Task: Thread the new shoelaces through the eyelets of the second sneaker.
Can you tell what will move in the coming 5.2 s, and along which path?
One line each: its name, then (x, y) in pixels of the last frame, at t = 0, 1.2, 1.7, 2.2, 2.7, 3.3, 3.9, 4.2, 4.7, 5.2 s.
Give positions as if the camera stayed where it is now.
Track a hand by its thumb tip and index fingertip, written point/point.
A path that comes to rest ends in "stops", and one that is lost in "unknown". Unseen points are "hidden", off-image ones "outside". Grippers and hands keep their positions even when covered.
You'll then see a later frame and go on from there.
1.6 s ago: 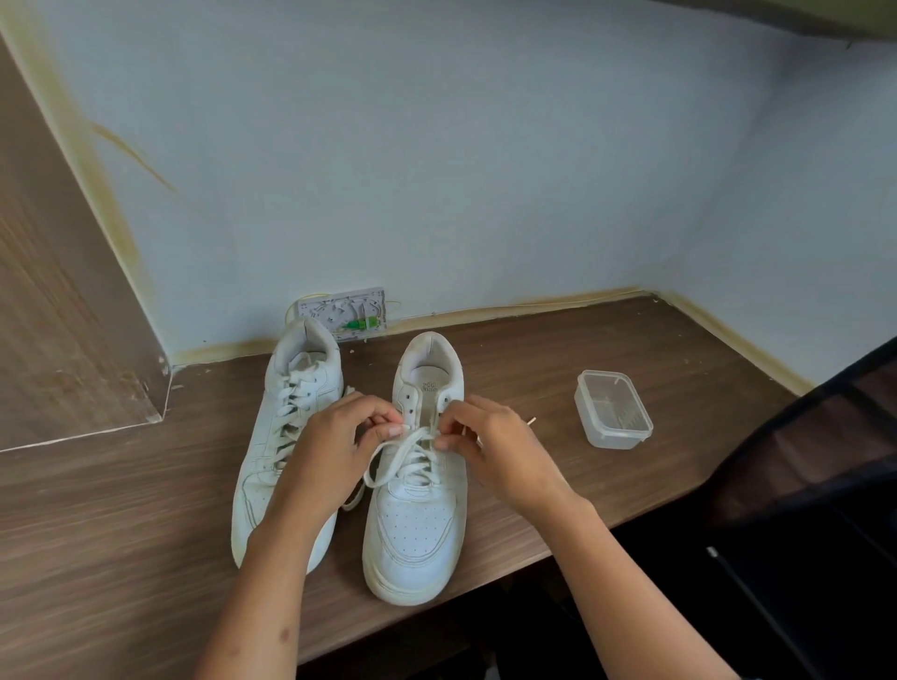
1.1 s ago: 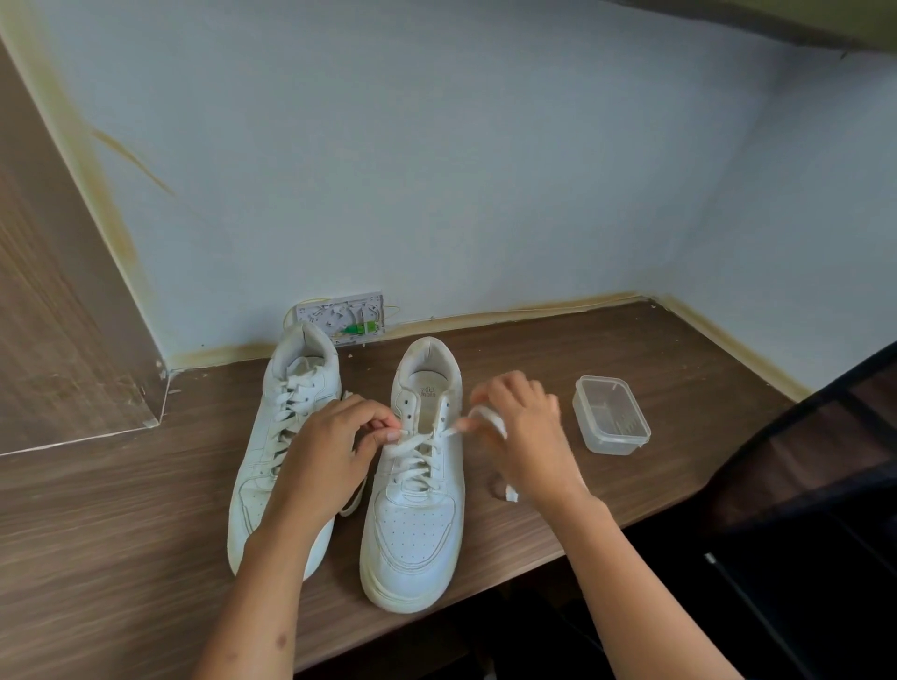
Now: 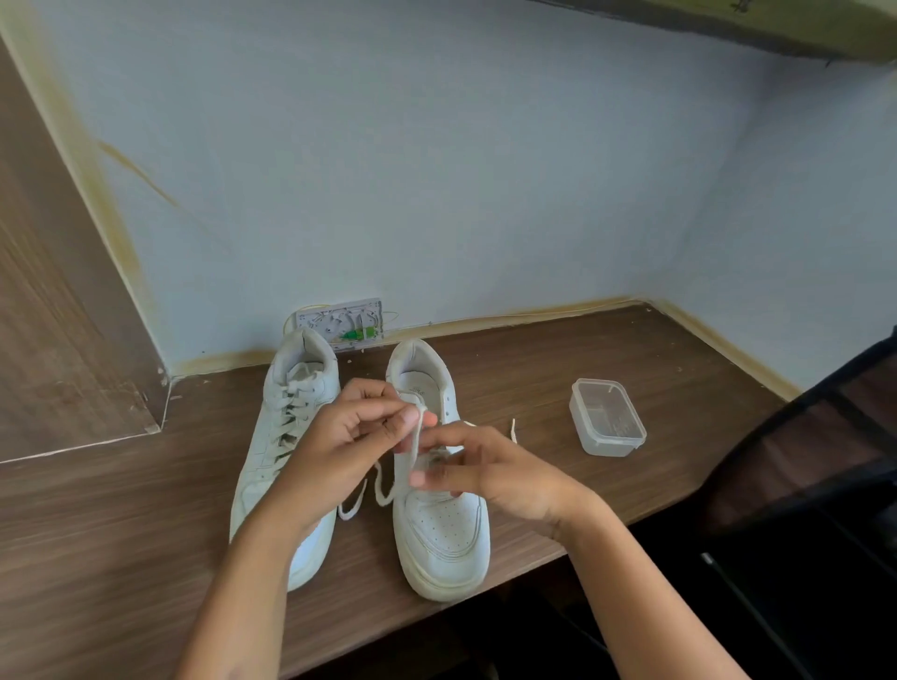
white shoelace: (415, 440) (428, 402) (427, 411) (440, 408) (438, 425) (448, 424) (473, 412) (450, 425) (461, 413) (467, 410)
left hand: (414, 415)/(435, 414) (336, 408)/(340, 408) (332, 405)/(328, 389) (429, 413)/(435, 394) (433, 417)/(430, 408) (429, 419)/(436, 418) (404, 406)/(425, 388) stops
right hand: (410, 479)/(395, 462) (514, 399)/(504, 408) (533, 417)/(498, 389) (453, 394)/(453, 368) (440, 411)/(457, 391) (456, 418)/(449, 413) (568, 394)/(559, 395) (455, 419)/(452, 412) (503, 394)/(493, 377) (547, 392)/(534, 394)

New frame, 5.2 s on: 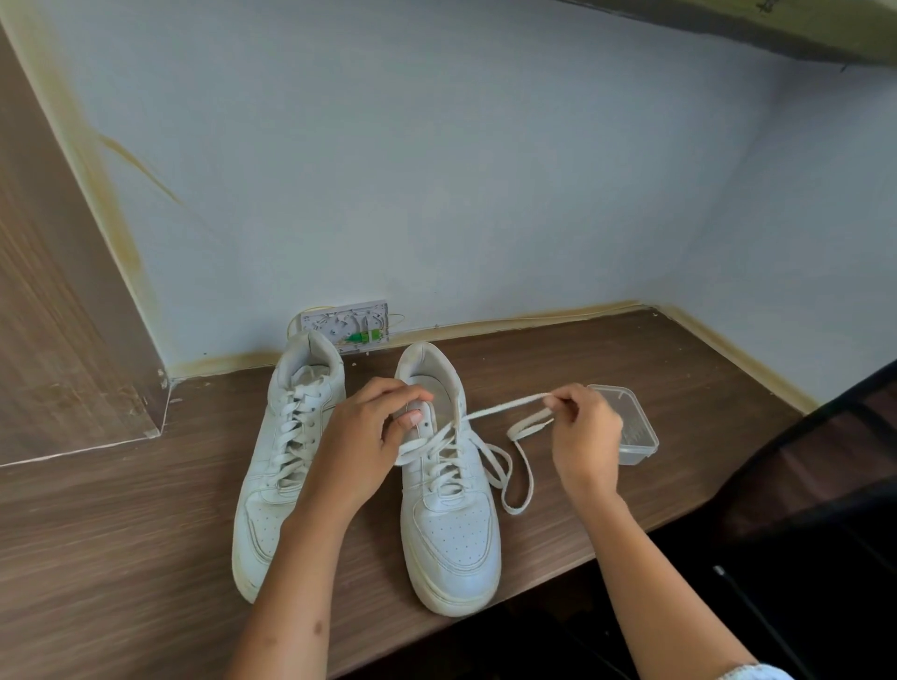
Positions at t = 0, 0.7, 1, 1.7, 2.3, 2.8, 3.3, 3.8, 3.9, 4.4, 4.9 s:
white shoelace: (476, 416) (477, 416) (477, 416) (481, 437) (475, 410) (437, 431) (451, 421) (445, 437) (447, 437) (435, 436) (448, 433)
left hand: (414, 410)/(431, 395) (416, 410)/(431, 396) (417, 410)/(432, 396) (417, 405)/(429, 388) (409, 402)/(427, 433) (408, 431)/(426, 444) (412, 418)/(409, 395) (417, 406)/(440, 384) (406, 420)/(441, 391) (415, 433)/(428, 408) (425, 434)/(419, 410)
right hand: (559, 399)/(546, 401) (568, 394)/(559, 382) (565, 407)/(529, 371) (480, 427)/(471, 430) (542, 392)/(541, 384) (462, 425)/(453, 426) (495, 401)/(493, 376) (448, 426)/(441, 419) (458, 424)/(450, 422) (445, 418)/(427, 413) (437, 421)/(432, 409)

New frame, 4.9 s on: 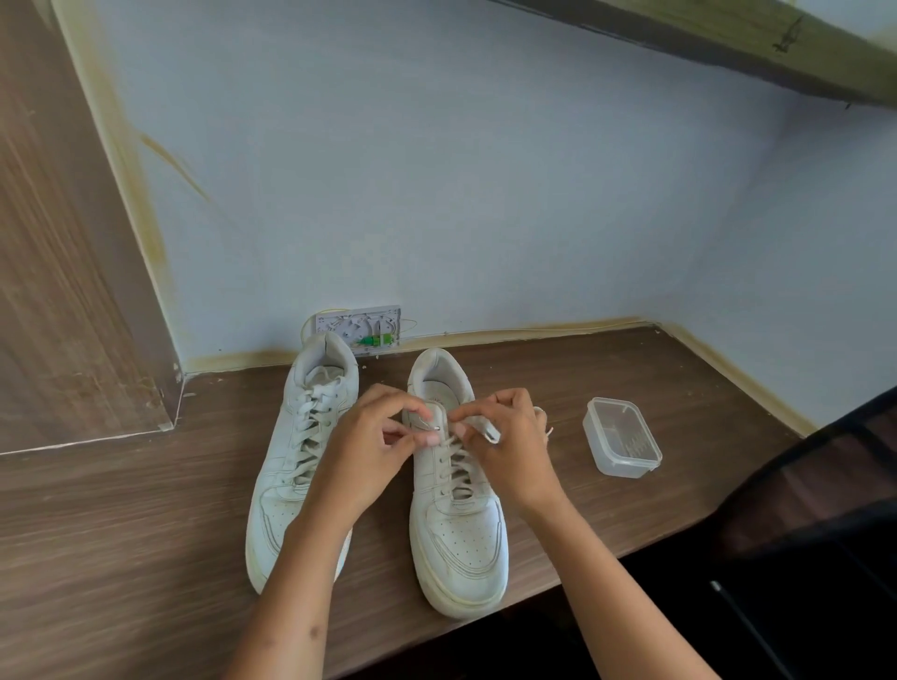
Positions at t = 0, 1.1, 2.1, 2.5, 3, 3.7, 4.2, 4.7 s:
white sneaker: (454, 491) (448, 470) (453, 473) (452, 472) (453, 473) (447, 488) stops
white shoelace: (461, 437) (458, 424) (466, 432) (453, 426) (456, 432) (444, 437) (444, 437) (478, 418)
left hand: (439, 438)/(435, 415) (362, 384)/(356, 375) (444, 439)/(433, 434) (334, 376)/(316, 370) (380, 401)/(387, 400) (368, 388)/(361, 386) (365, 385)/(361, 379) (479, 436)/(482, 406)
right hand: (451, 426)/(446, 414) (449, 480)/(476, 431) (440, 501)/(477, 433) (441, 500)/(478, 433) (441, 501)/(477, 433) (524, 446)/(515, 442) (546, 473)/(537, 473) (514, 392)/(507, 387)

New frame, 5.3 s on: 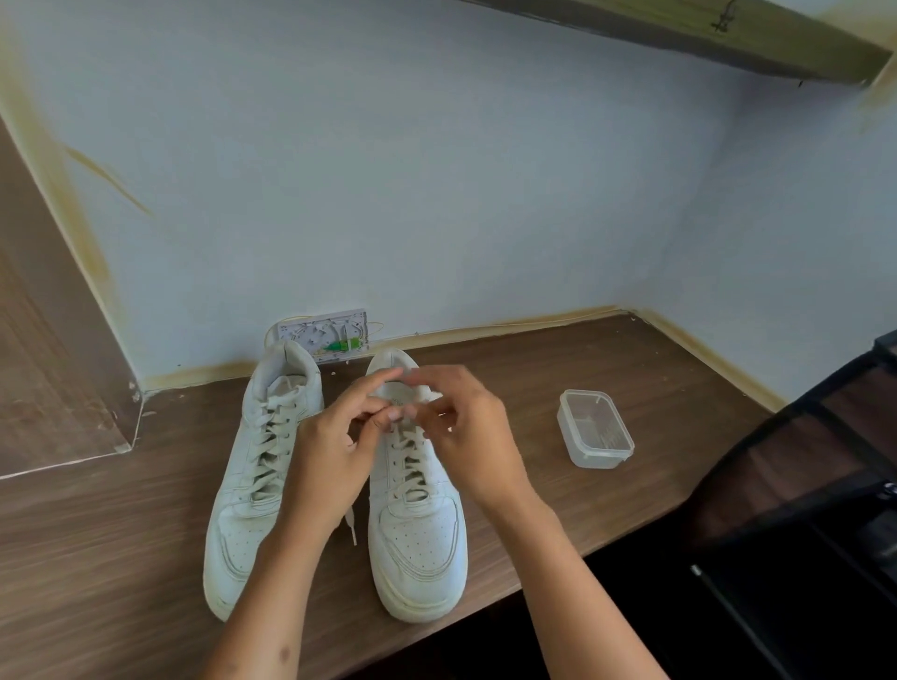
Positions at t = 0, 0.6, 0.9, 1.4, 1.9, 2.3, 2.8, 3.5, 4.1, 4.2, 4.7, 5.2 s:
white sneaker: (413, 494) (412, 494) (412, 494) (417, 488) (410, 482) (406, 480) (407, 482) (406, 479) stops
white shoelace: (408, 432) (410, 441) (411, 443) (413, 448) (399, 438) (376, 426) (390, 437) (395, 428) (390, 434) (379, 432) (393, 434) (388, 435)
left hand: (395, 410)/(398, 368) (374, 428)/(396, 395) (373, 431)/(394, 402) (371, 435)/(389, 405) (361, 409)/(366, 408) (317, 391)/(301, 377) (377, 423)/(371, 423) (374, 416)/(370, 418) (367, 413)/(371, 409) (339, 407)/(349, 405) (389, 478)/(373, 391) (382, 444)/(356, 451)
right hand: (418, 404)/(406, 376) (424, 409)/(414, 414) (404, 414)/(396, 406) (386, 425)/(378, 416) (379, 482)/(444, 442) (377, 484)/(439, 446) (378, 485)/(441, 444) (376, 482)/(437, 440) (377, 481)/(440, 438) (377, 483)/(438, 437) (372, 482)/(433, 440) (375, 482)/(429, 434)

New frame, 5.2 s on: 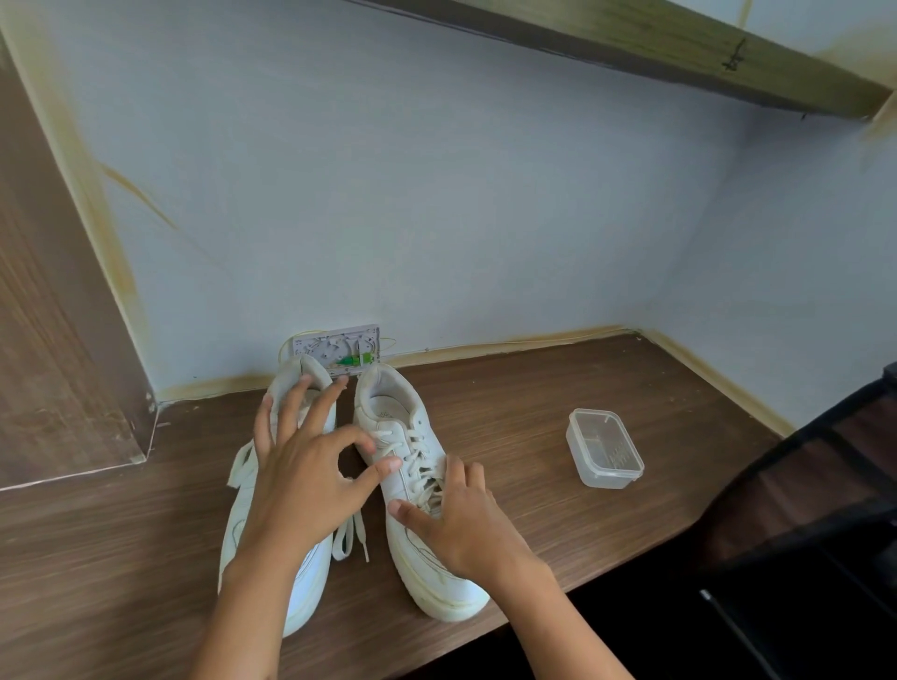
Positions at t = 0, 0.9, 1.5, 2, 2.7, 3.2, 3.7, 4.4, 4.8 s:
white shoelace: (404, 451) (421, 425) (415, 464) (423, 457) (410, 458) (403, 452) (400, 454) (419, 459) (426, 443)
left hand: (399, 460)/(371, 466) (347, 390)/(360, 384) (371, 458)/(363, 482) (377, 481)/(351, 521) (404, 413)/(420, 427) (359, 394)/(376, 368) (386, 388)/(395, 378) (410, 420)/(419, 412) (413, 430)/(421, 434)
right hand: (390, 498)/(442, 451) (444, 424)/(432, 452) (465, 454)/(466, 473) (529, 440)/(493, 412) (415, 437)/(422, 373) (438, 433)/(442, 440) (414, 413)/(434, 436) (444, 422)/(432, 436) (438, 424)/(427, 439)

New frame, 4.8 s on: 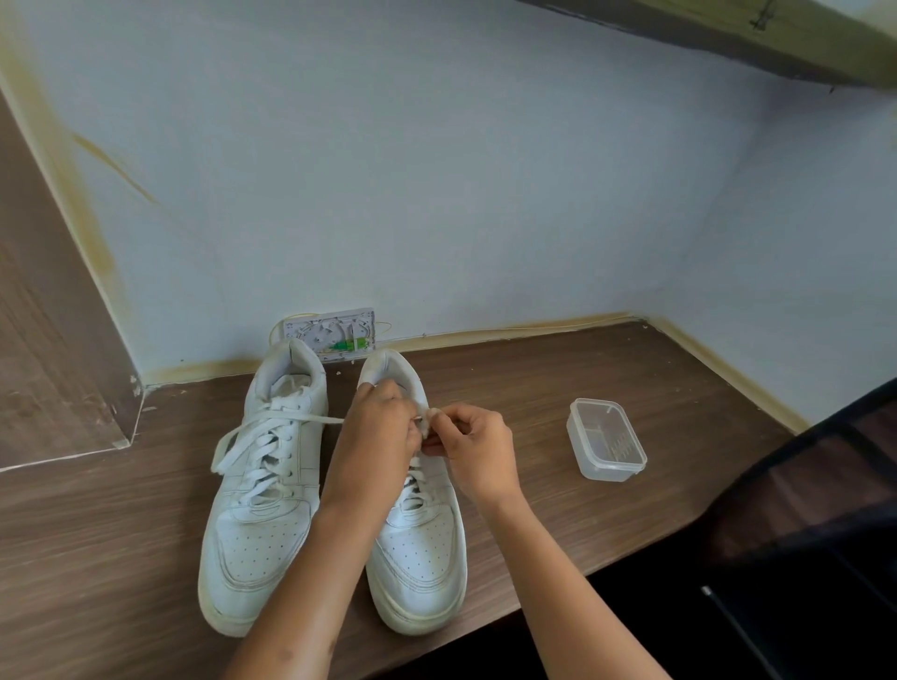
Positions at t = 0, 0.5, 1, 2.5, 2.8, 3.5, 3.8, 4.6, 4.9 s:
white sneaker: (415, 501) (407, 499) (394, 498) stops
white shoelace: (419, 432) (421, 428) (427, 418) (397, 428) (395, 430) (374, 474) (378, 446) (391, 419) (401, 409)
left hand: (405, 418)/(414, 423) (402, 424)/(426, 374) (374, 404)/(397, 395) (354, 414)/(365, 409) (349, 413)/(360, 412) (381, 466)/(404, 456) (384, 464)/(390, 447) (358, 422)/(368, 423) (345, 400)/(359, 402)
right hand: (431, 412)/(420, 428) (431, 413)/(424, 419) (523, 403)/(526, 399) (458, 419)/(457, 393) (460, 419)/(460, 436) (408, 453)/(404, 457) (399, 438)/(381, 439) (443, 386)/(428, 394) (474, 364)/(480, 359)

